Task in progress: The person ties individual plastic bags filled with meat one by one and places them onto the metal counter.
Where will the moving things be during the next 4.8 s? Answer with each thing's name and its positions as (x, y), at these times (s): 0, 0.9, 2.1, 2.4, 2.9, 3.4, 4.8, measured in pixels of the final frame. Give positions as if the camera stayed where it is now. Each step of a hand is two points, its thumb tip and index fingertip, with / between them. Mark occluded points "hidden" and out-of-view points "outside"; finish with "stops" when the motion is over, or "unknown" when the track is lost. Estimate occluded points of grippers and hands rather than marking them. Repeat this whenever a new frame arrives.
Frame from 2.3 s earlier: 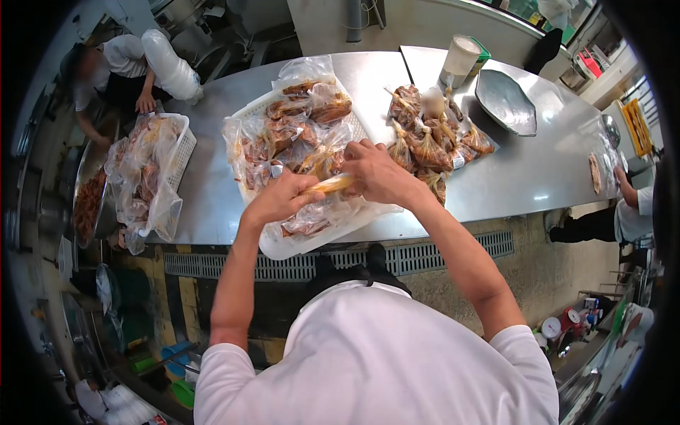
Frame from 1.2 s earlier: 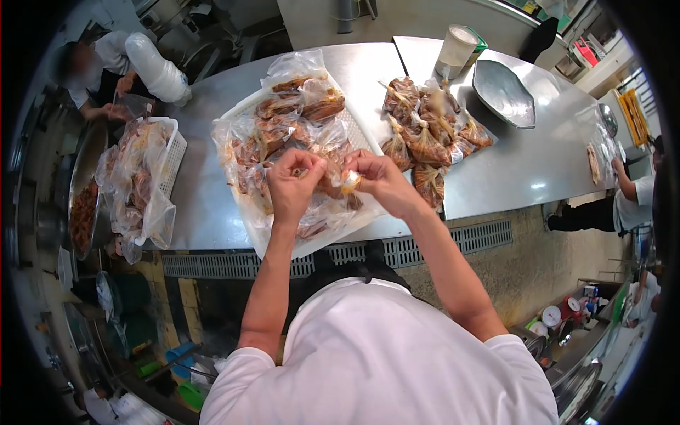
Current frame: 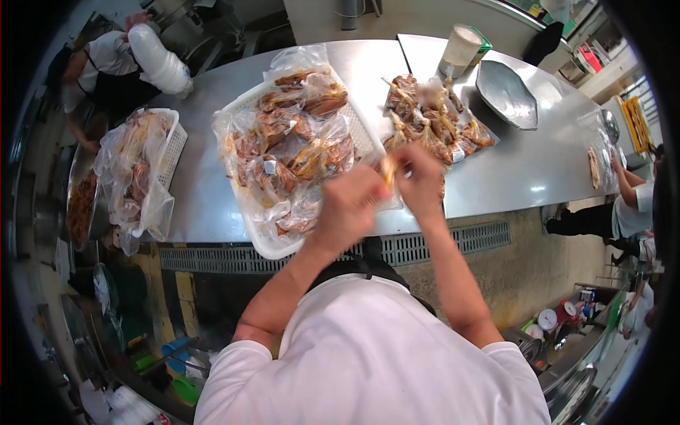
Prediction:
clear plastic bag of meat: (382, 181) (428, 95) stops
clear plastic bag of meat: hidden (313, 196) (314, 173) (321, 183) (296, 166) (314, 178) (417, 119)
left hand: (386, 190)/(378, 189) (302, 210)/(281, 166) (280, 133)/(299, 142) (242, 120)/(236, 122) (357, 219)/(370, 218) (320, 184)/(308, 150) (273, 185)/(274, 175)
right hand: (395, 163)/(396, 159) (326, 151)/(324, 153) (320, 192)/(320, 186) (328, 189)/(330, 183) (314, 163)/(312, 164) (318, 163)/(317, 160) (295, 217)/(290, 181)

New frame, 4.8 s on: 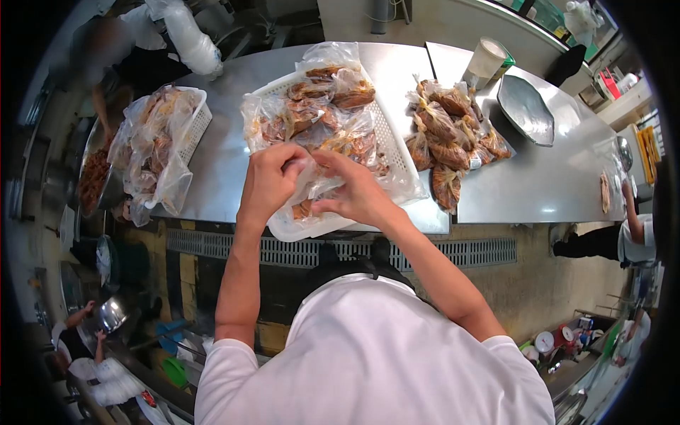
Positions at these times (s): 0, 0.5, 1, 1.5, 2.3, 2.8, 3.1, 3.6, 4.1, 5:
clear plastic bag of meat: (310, 186) (336, 171) (354, 157) (360, 170) (373, 170) (387, 179) (415, 176) (453, 179) (486, 132) (471, 128)
left hand: (299, 163)/(302, 154) (308, 188)/(311, 177) (340, 140)/(328, 140) (380, 156)/(357, 121) (379, 194)/(381, 199) (397, 180)/(398, 135) (408, 172)/(415, 150) (452, 192)/(452, 182) (426, 148)/(428, 135) (368, 186)/(369, 171)
right hand: (317, 197)/(317, 161) (359, 138)/(355, 127) (367, 159)/(409, 90) (346, 173)/(346, 158) (367, 152)/(365, 141) (402, 158)/(398, 151) (416, 175)/(421, 169) (446, 188)/(453, 180) (496, 139)/(503, 134) (397, 159)/(396, 150)

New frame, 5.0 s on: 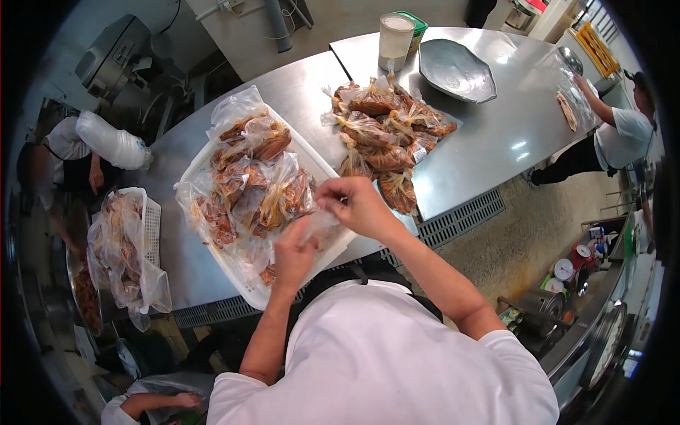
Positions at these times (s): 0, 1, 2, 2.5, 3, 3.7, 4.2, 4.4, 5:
clear plastic bag of meat: (322, 228) (290, 247) (307, 271) (290, 248) (284, 263) (288, 266) (285, 207) (275, 208) (275, 208)
clear plastic bag of meat: hidden hidden hidden hidden hidden hidden (260, 290) (268, 270) (251, 269)
left hand: (314, 237)/(309, 222) (314, 223)/(304, 216) (200, 206)/(217, 208) (297, 243)/(290, 235) (284, 236)/(276, 213) (297, 235)/(292, 231) (258, 233)/(249, 229) (273, 272)/(263, 255) (226, 252)/(214, 245)
right hand: (326, 208)/(322, 199) (291, 198)/(289, 192) (284, 244)/(294, 249) (307, 215)/(302, 211) (285, 221)/(287, 214) (307, 238)/(302, 224) (339, 156)/(344, 141) (329, 190)/(329, 167) (273, 269)/(270, 260)

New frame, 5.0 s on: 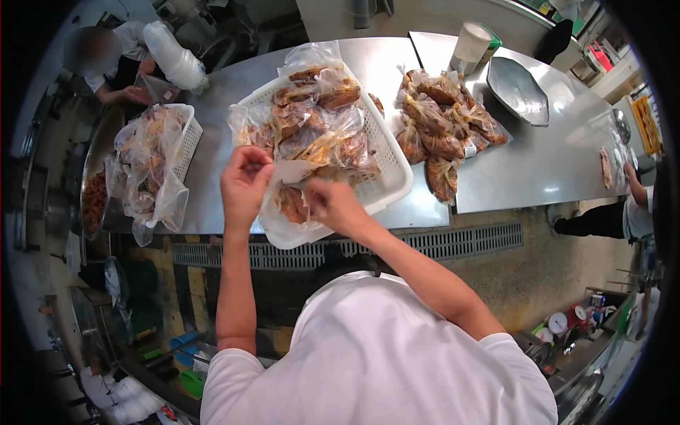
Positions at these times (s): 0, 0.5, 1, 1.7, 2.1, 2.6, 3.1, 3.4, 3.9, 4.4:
clear plastic bag of meat: (292, 193) (302, 176) (320, 186) (348, 185) (307, 162) (325, 169) (342, 177) (366, 167) (386, 103) (386, 103)
clear plastic bag of meat: hidden hidden hidden hidden (276, 208) (276, 208) (276, 208) (276, 208) (290, 205) (294, 205)
left hand: (275, 167)/(266, 156) (280, 178)/(275, 159) (324, 180)/(331, 166) (324, 184)/(334, 162) (347, 203)/(363, 205) (335, 168)/(325, 141) (346, 177)/(345, 167) (386, 195)/(381, 191) (283, 223)/(282, 209) (287, 179)/(279, 169)
right hand: (311, 204)/(311, 194) (313, 143)/(309, 134) (318, 164)/(322, 119) (336, 185)/(333, 173) (325, 160)/(326, 161) (334, 150)/(332, 144) (351, 170)/(354, 164) (378, 162)/(387, 162) (368, 167)/(370, 148) (315, 188)/(308, 177)

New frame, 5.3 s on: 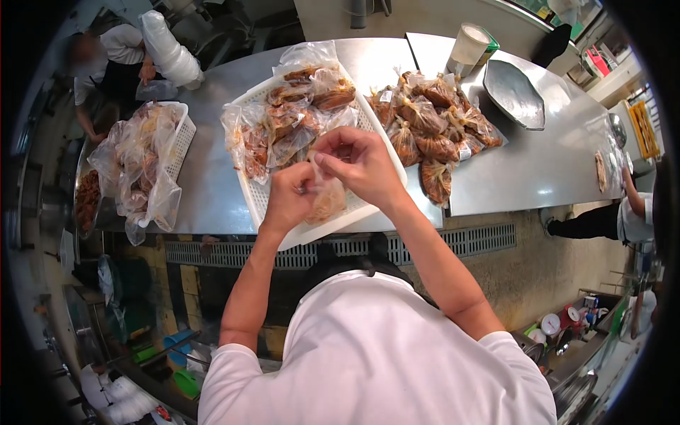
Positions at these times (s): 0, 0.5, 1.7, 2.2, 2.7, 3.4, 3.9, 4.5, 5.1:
clear plastic bag of meat: (325, 193) (353, 176) (341, 183) (326, 183) (335, 196) (400, 105) (393, 114) stops
clear plastic bag of meat: hidden hidden hidden hidden (307, 153) (313, 159) (328, 148) (346, 138) (349, 180)
left hand: (314, 183)/(303, 184) (348, 167)/(316, 116) (318, 189)/(333, 195) (334, 190)/(328, 155) (330, 181)/(330, 171) (324, 148)/(316, 141) (312, 116)/(307, 118) (346, 110)/(343, 112) (331, 166)/(346, 145)
right hand: (321, 159)/(320, 149) (354, 149)/(347, 145) (334, 170)/(334, 166) (330, 165)/(327, 164) (337, 187)/(336, 179) (402, 121)/(415, 101) (355, 119)/(352, 106) (327, 155)/(364, 103) (327, 168)/(321, 159)

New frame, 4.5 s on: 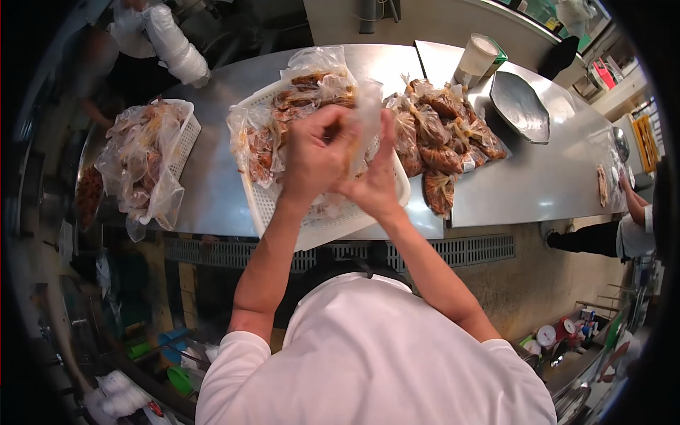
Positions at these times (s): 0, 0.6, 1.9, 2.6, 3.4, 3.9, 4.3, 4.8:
clear plastic bag of meat: (353, 149) (354, 191) (339, 189) (350, 204) (426, 104) stops
clear plastic bag of meat: (357, 170) (357, 170) (357, 170) (357, 170) (330, 182) (326, 185) (330, 187) (339, 182)
left hand: (354, 122)/(351, 123) (337, 176)/(353, 156) (323, 174)/(316, 163) (359, 198)/(353, 186) (319, 170)/(320, 162) (298, 158)/(290, 160) (291, 146)/(284, 146) (341, 155)/(342, 144)
right hand: (333, 165)/(373, 114) (332, 176)/(327, 167) (335, 177)/(334, 176) (359, 196)/(361, 188) (333, 185)/(329, 158) (357, 157)/(360, 150) (359, 151)/(362, 147) (326, 194)/(364, 131)

